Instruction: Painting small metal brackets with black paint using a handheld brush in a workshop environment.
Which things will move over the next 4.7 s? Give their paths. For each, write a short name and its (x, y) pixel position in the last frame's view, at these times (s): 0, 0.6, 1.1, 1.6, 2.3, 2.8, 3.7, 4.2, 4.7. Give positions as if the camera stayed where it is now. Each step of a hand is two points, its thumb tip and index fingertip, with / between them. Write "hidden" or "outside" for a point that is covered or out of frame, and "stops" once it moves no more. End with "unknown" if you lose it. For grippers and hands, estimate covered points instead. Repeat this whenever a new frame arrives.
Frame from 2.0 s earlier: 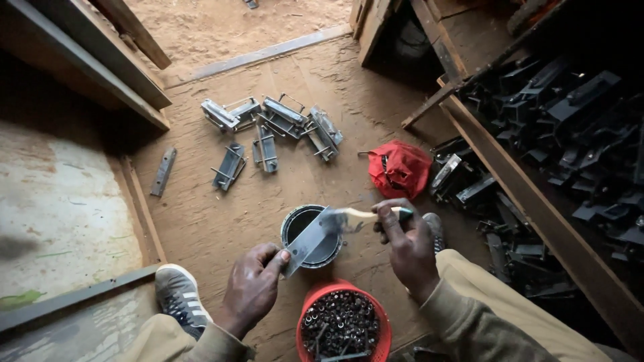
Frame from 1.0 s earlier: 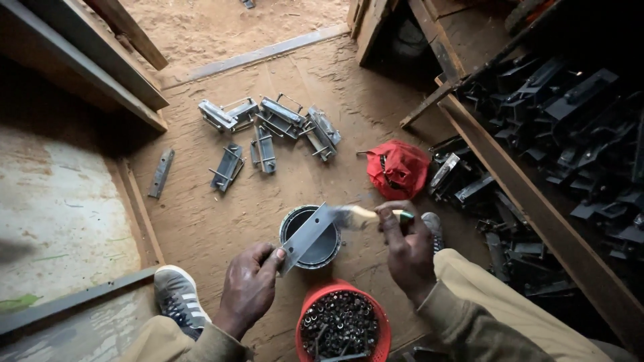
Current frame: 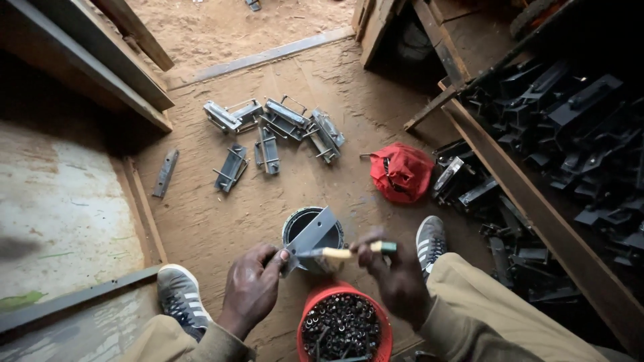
grey metal angle bracket with holes: (309, 239) (300, 235) (312, 234) (315, 236) (310, 229) (308, 232) (308, 235) (310, 233) (303, 227)
wooden paintbrush with green tip: (342, 252) (351, 228) (347, 226) (344, 236) (340, 239) (337, 253) (353, 222) (379, 202) (347, 233)
left hand: (284, 253)/(289, 268) (294, 261)/(289, 275) (297, 263)/(294, 273) (297, 263)/(296, 273) (295, 257)/(294, 271) (294, 258)/(295, 269) (291, 259)/(294, 273) (291, 259)/(291, 273) (289, 253)/(289, 267)
right hand: (363, 247)/(355, 255) (375, 223)/(364, 228) (377, 219)/(365, 225) (365, 229)/(356, 235) (368, 228)/(359, 236) (338, 273)/(335, 268) (361, 232)/(354, 230) (389, 205)/(382, 204) (369, 225)/(355, 229)

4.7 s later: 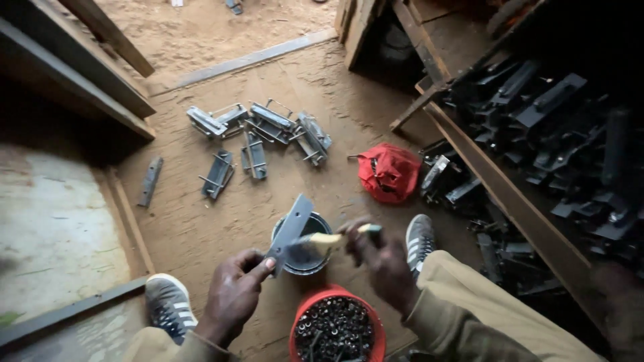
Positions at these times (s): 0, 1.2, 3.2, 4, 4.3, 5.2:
grey metal angle bracket with holes: (289, 234) (273, 225) (287, 231) (279, 215) stops
wooden paintbrush with green tip: (332, 239) (350, 208) (312, 231) stops
metal clamp plate with two bolts: outside outside outside outside outside (319, 324)
dark flat metal bar: hidden hidden (327, 311) (345, 268) hidden hidden
left hand: (275, 261)/(275, 276) (263, 252)/(266, 263) (275, 255)/(277, 266) (263, 246)/(268, 249) (272, 241)/(275, 245) (277, 247)/(280, 255)
right hand: (353, 229)/(340, 234) (371, 212)/(365, 205) (336, 311)/(335, 314) (346, 263)/(342, 262) (347, 334)/(347, 327) (316, 317)/(320, 312)

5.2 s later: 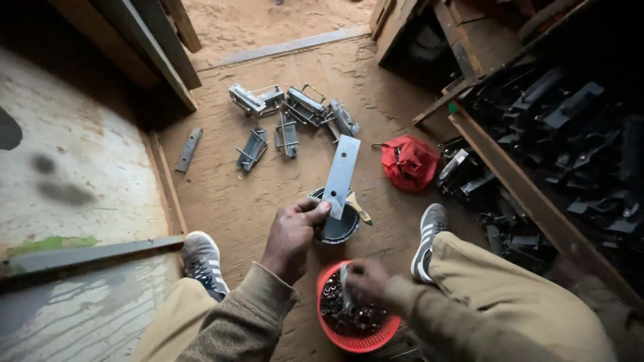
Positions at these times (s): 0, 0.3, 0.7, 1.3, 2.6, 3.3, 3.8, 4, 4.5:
grey metal angle bracket with holes: (340, 177) (340, 175) (345, 168) (349, 165) (346, 208) (336, 207) (333, 222) (331, 230) (335, 233)
metal clamp plate with two bolts: (347, 290) (392, 193) (390, 162) (380, 172) (360, 193) (356, 222) (352, 242) (351, 250) (355, 255)
left hand: (335, 201)/(337, 209) (336, 198)/(338, 206) (341, 196)/(341, 201) (338, 193)/(339, 197) (340, 221)/(345, 215) (368, 229)/(366, 229) (344, 235)/(324, 203) (345, 253)/(318, 235) (348, 258)/(320, 243)
right hand: (345, 283)/(347, 280) (396, 192)/(394, 184) (396, 161)/(390, 156) (386, 170)/(378, 167) (344, 198)/(351, 194) (347, 207)/(344, 205) (341, 236)/(350, 234) (338, 242)/(350, 243) (344, 244)/(351, 246)

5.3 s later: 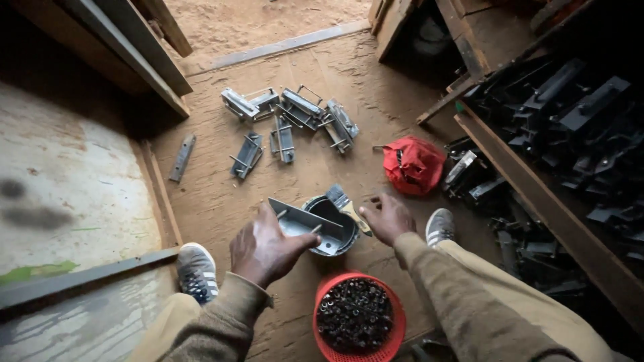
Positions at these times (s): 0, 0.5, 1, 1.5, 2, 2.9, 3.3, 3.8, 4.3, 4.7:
grey metal angle bracket with holes: (305, 226) (297, 224) (299, 221) (304, 213) (298, 214) (289, 208) (285, 204) (297, 208) (301, 210) (299, 205)
wooden paintbrush with green tip: (348, 209) (350, 202) (426, 139) hidden hidden hidden hidden hidden (431, 126) (414, 138)
left hand: (321, 237)/(276, 223) (311, 227)/(262, 217) (310, 213)/(270, 233) (311, 208)/(275, 232) (313, 204)/(269, 225) (308, 205)/(254, 212) (306, 206)/(253, 206) (311, 204)/(263, 218) (312, 203)/(271, 218) (310, 202)/(270, 221)
right hand: (361, 210)/(373, 205) (360, 219)/(367, 217) (465, 153)/(463, 143) (365, 184)/(359, 181) (358, 198)/(354, 195) (363, 193)/(359, 190) (369, 185)/(367, 190) (377, 181)/(377, 186) (365, 180)/(363, 182) (352, 195)/(351, 195)

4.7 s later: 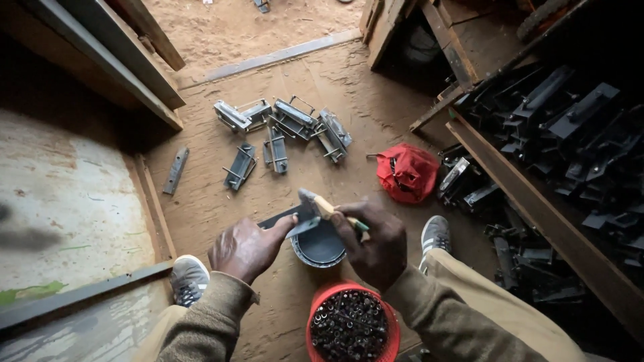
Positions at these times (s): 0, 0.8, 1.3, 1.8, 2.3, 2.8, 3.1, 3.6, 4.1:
grey metal angle bracket with holes: (287, 221) (297, 212) (287, 206) (289, 206) (296, 206) (290, 206) (299, 208) (284, 206) (290, 208)
wooden paintbrush with green tip: (330, 212) (315, 223) (307, 238) (309, 239) (308, 217) (306, 250) (311, 222) (299, 269) (310, 232)
left hand: (297, 219)/(259, 238) (290, 204)/(307, 222) (278, 202)/(303, 210) (285, 202)/(303, 217) (294, 202)/(314, 228) (293, 202)/(310, 228) (297, 203)/(317, 226) (279, 195)/(295, 218) (284, 198)/(302, 217)
right hand: (339, 212)/(338, 212) (317, 240)/(327, 243) (306, 249)/(317, 255) (308, 245)/(319, 255) (309, 236)/(317, 245) (306, 239)/(315, 246) (310, 236)/(317, 242) (292, 276)/(303, 277) (309, 236)/(320, 242)

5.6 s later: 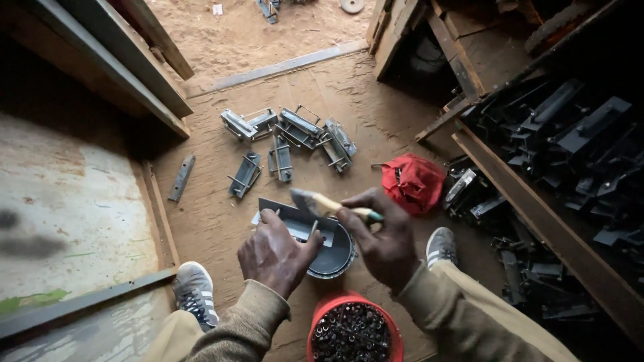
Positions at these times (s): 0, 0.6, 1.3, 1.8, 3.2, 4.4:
grey metal angle bracket with holes: (295, 222) (289, 214) (279, 224) (268, 225) (260, 224) (257, 225)
wooden paintbrush with green tip: (332, 206) (347, 207) (367, 226) (370, 233) (378, 280) (384, 240)
metal clamp plate with two bolts: hidden hidden (288, 222) (279, 222) (270, 221) (263, 220)
left hand: (319, 231)/(275, 228) (321, 235)/(278, 227) (295, 259)/(250, 222) (288, 263)/(236, 225) (281, 266)/(228, 225) (270, 264)/(221, 217)
right hand: (339, 211)/(341, 205) (357, 200)/(360, 205) (398, 191)/(402, 209) (391, 202)/(398, 219) (416, 312)/(389, 289) (421, 240)/(395, 240)

